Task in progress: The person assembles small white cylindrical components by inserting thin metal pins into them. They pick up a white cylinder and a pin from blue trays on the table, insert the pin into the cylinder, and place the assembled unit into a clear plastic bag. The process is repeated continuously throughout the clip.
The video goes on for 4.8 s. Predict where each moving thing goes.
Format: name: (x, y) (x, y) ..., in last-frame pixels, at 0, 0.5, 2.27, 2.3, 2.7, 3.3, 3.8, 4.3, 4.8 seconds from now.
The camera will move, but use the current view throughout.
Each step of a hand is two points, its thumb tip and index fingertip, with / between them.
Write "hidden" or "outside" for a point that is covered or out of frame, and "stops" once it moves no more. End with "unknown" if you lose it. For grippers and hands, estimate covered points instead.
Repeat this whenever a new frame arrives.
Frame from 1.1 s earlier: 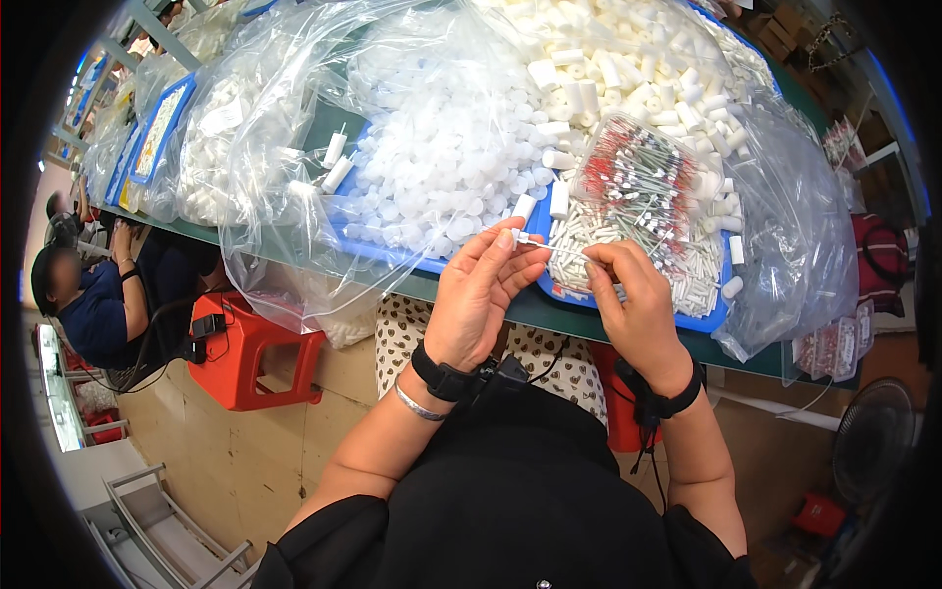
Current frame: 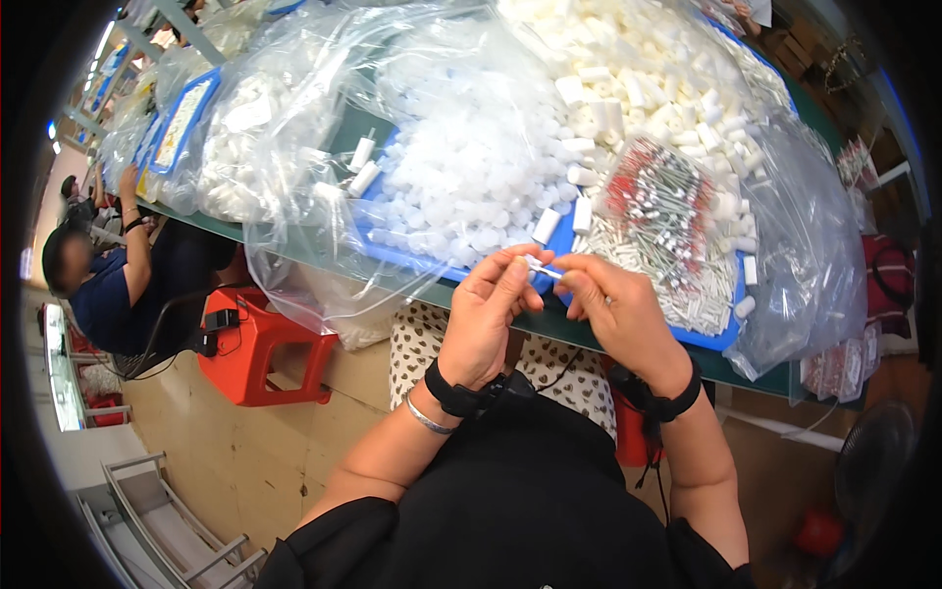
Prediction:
thin pin with white head: (539, 267) (523, 267) (577, 309) (578, 311) (576, 304) (556, 298) hidden hidden hidden
small thin white tip sleeve: (555, 274) (543, 282) (613, 340) (613, 342) (620, 326) hidden hidden hidden hidden
white plastic cylinder: hidden hidden (598, 328) (598, 329) (601, 319) (586, 308) (588, 336) (591, 326) (585, 317)
left hand: (521, 263)/(540, 251) (496, 254)/(520, 245) (586, 303)/(595, 304) (586, 303)/(596, 305) (589, 296)/(607, 309) (570, 288)/(588, 295) (609, 346)/(619, 306) (573, 302)/(609, 281) (568, 287)/(604, 269)
right hand: (568, 286)/(564, 275) (572, 248)/(564, 230) (757, 278)/(766, 268) (757, 274)/(766, 265) (771, 251)/(779, 245) (609, 338)/(618, 306) (598, 350)/(602, 330) (582, 337)/(593, 311) (574, 331)/(586, 305)

